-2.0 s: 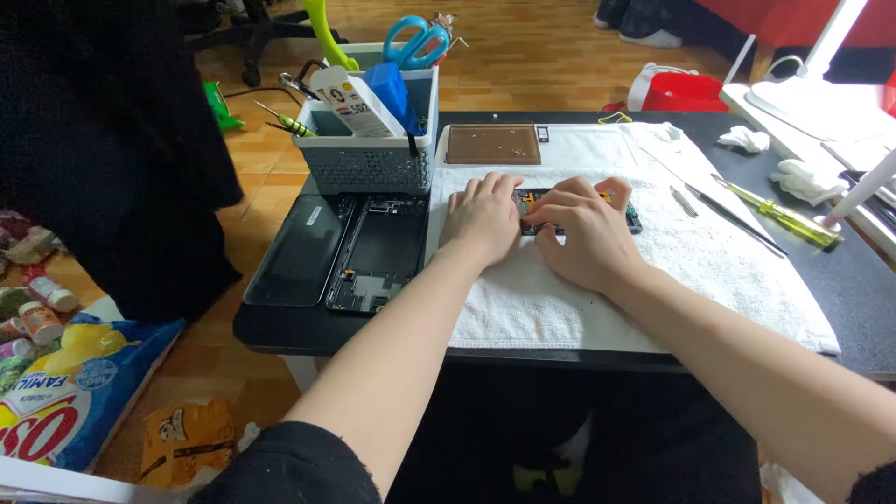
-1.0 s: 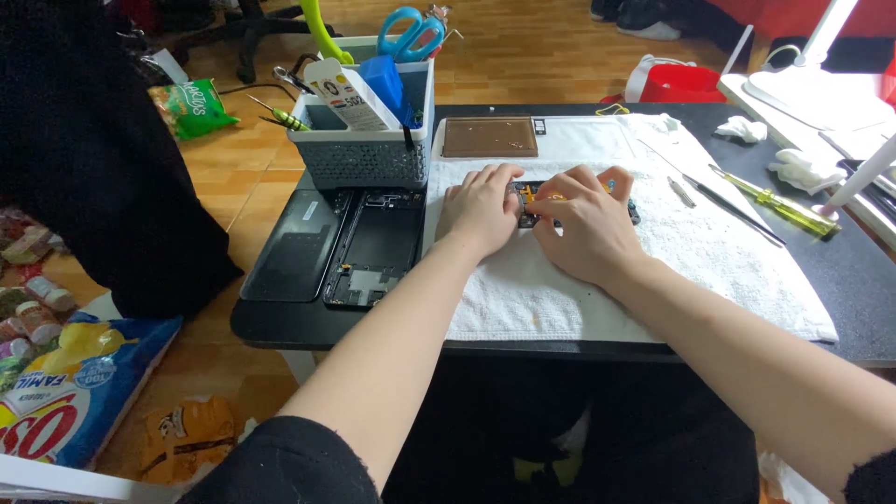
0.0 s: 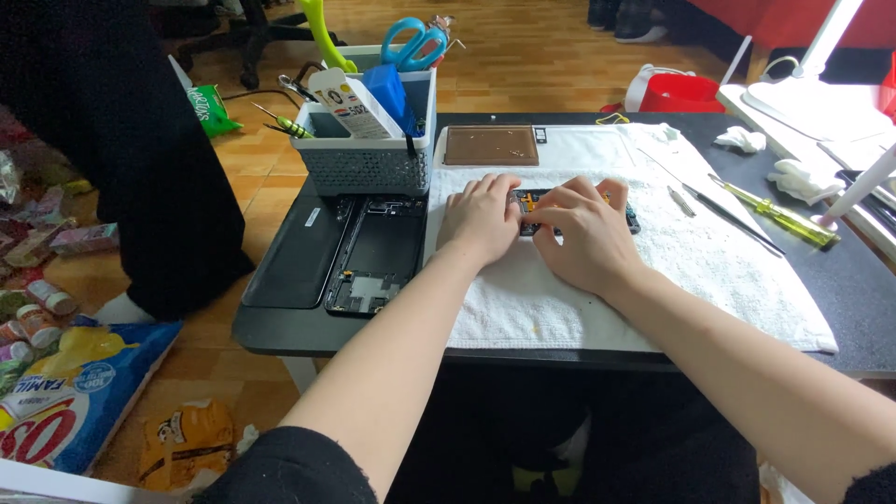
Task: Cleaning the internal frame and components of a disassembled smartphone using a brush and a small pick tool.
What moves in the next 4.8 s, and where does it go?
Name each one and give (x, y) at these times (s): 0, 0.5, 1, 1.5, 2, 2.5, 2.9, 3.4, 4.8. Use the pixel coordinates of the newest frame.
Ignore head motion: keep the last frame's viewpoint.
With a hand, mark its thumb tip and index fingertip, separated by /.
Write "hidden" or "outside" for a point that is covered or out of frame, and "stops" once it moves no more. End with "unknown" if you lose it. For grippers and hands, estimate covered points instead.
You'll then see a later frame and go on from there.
right hand: (544, 228)/(531, 224) (547, 232)/(530, 223) (546, 233)/(530, 222) (546, 233)/(531, 224) (546, 232)/(534, 224) (545, 231)/(534, 226) (563, 219)/(548, 205) (626, 209)/(610, 195) (615, 211)/(607, 204)

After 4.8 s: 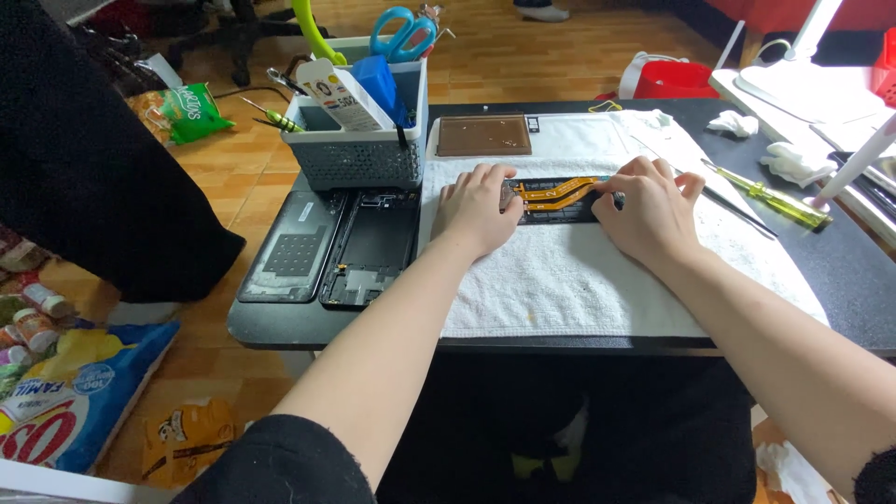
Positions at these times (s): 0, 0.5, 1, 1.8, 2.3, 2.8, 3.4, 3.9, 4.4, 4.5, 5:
left hand: (518, 200)/(514, 175) (494, 185)/(511, 175) (503, 197)/(519, 203) (508, 198)/(518, 212) (500, 196)/(515, 203) (507, 197)/(515, 214) (505, 193)/(517, 200) (500, 194)/(510, 194) (428, 193)/(435, 193) (406, 199)/(408, 200) (420, 235)/(413, 240)
right hand: (608, 198)/(599, 191) (613, 194)/(603, 181) (606, 194)/(603, 185) (596, 196)/(602, 172) (600, 195)/(599, 188) (599, 197)/(601, 172) (599, 202)/(601, 191) (602, 198)/(605, 175) (630, 189)/(624, 171) (630, 189)/(625, 173) (632, 189)/(632, 168)

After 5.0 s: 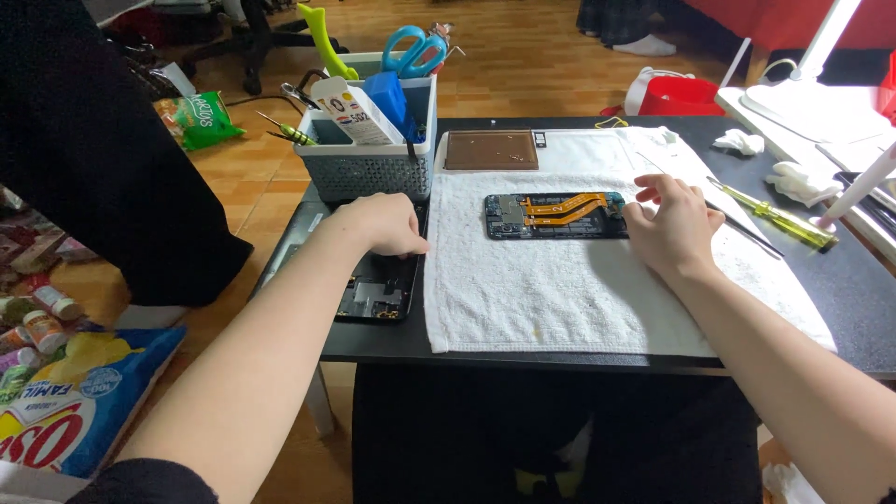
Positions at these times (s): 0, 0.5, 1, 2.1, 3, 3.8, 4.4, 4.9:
black plastic phone midframe: (382, 262) (380, 264) (473, 181) (558, 198) (585, 175) (564, 188) (563, 198) (554, 190)
left hand: (426, 248)/(418, 253) (426, 239)/(409, 246) (486, 192)/(475, 208) (551, 216)/(554, 218) (492, 226)/(505, 209) (507, 179)/(511, 191) (508, 186)/(514, 200) (494, 185)/(499, 193)
right hand: (636, 206)/(637, 185) (637, 205)/(644, 176) (639, 175)/(617, 172) (629, 193)/(623, 192) (661, 184)/(655, 177) (636, 195)/(638, 159) (610, 213)/(607, 203) (668, 166)/(647, 211)

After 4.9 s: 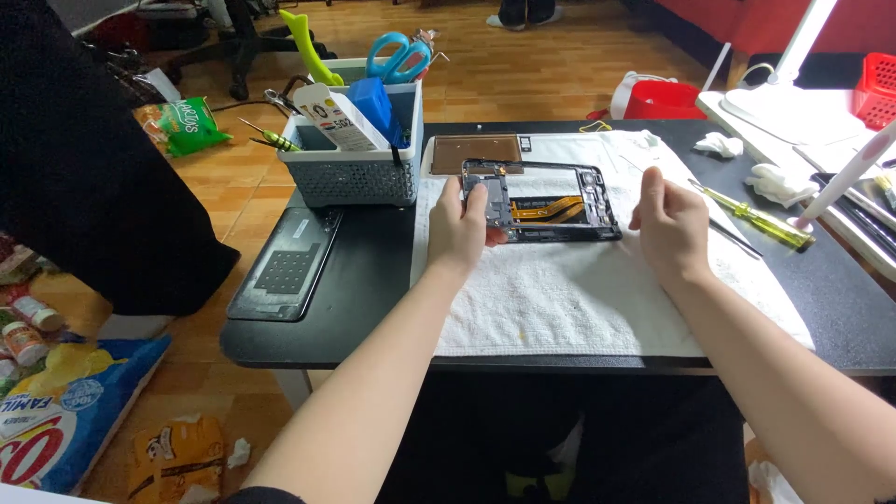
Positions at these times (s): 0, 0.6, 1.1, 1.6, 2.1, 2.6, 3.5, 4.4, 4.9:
black plastic phone midframe: (538, 196) (524, 191) (513, 191) (519, 201) (521, 197) (520, 202) (513, 196) (512, 202) (512, 203)
paintbrush with black handle: hidden hidden hidden hidden hidden (571, 167) (553, 151) (582, 163) (568, 168)
left hand: (479, 191)/(485, 199) (468, 189)/(446, 176) (459, 191)/(467, 189) (449, 173)/(466, 174) (450, 177)/(472, 170) (449, 168)/(477, 171) (439, 161)/(496, 193) (444, 172)/(466, 175) (451, 174)/(475, 177)
right hand: (651, 171)/(631, 215) (680, 192)/(716, 160) outside/(889, 242) unknown

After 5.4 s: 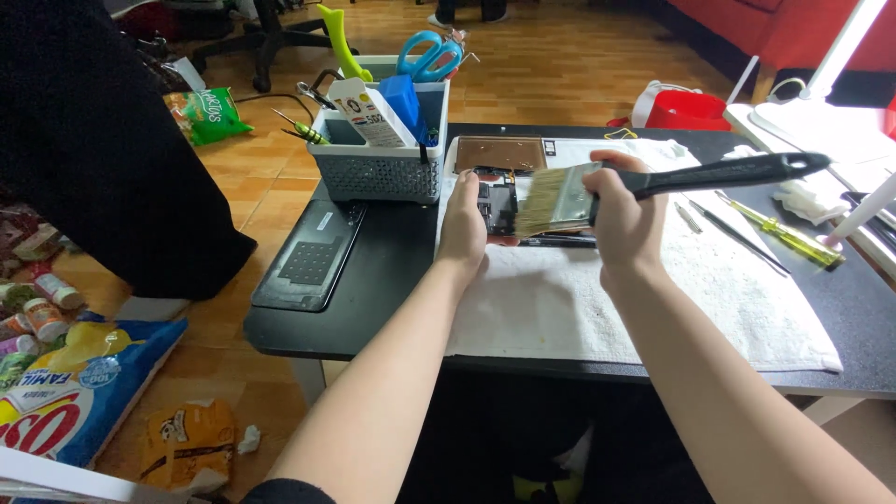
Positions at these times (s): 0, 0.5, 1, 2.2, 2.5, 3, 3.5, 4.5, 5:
black plastic phone midframe: (535, 206) (539, 204) (550, 204) (557, 221) (550, 219) (540, 210) (538, 206) stops
paintbrush with black handle: (641, 185) (585, 160) (773, 203) (709, 221) (711, 224) (594, 191) (586, 189) (598, 183) (574, 182)
left hand: (468, 177)/(491, 179) (480, 176)/(501, 180) (470, 179)/(498, 182) (524, 185)/(510, 187) (512, 184)/(506, 187) (503, 181)/(499, 183) stops
right hand: (585, 180)/(589, 159) (538, 169)/(533, 144) (755, 170)/(735, 152) (643, 197)/(710, 151) (660, 189)/(724, 157) (555, 193)/(553, 158) (529, 180)/(551, 172) (542, 174)/(550, 185) (529, 161)/(539, 164)

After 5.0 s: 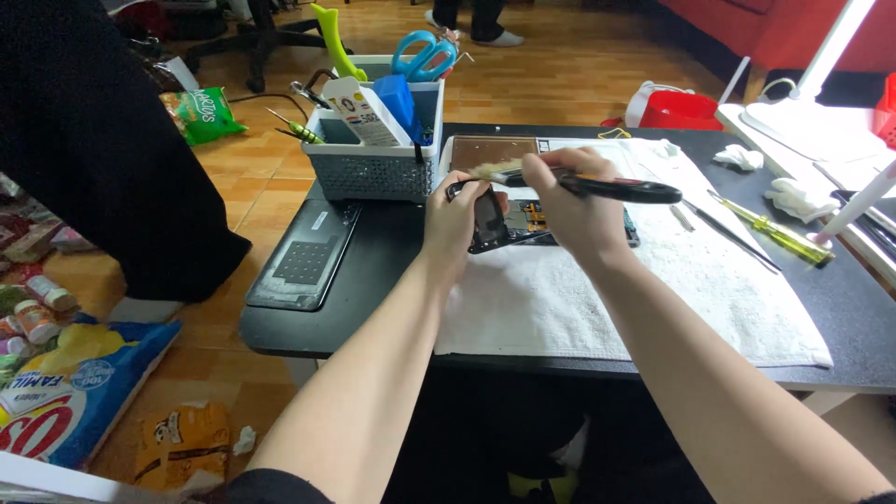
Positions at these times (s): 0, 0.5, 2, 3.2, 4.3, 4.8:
paintbrush with black handle: (567, 181) (568, 187) (619, 152) (542, 191) (526, 192) (659, 180)
left hand: (492, 183)/(493, 185) (489, 182)/(489, 186) (476, 178)/(477, 180) (468, 182)/(477, 184) (472, 186)/(477, 188) (475, 179)/(479, 182)
right hand: (522, 160)/(532, 162) (525, 167)/(527, 167) (571, 163)/(587, 171) (498, 209)/(492, 162) (502, 225)/(478, 194) (591, 191)/(601, 170)

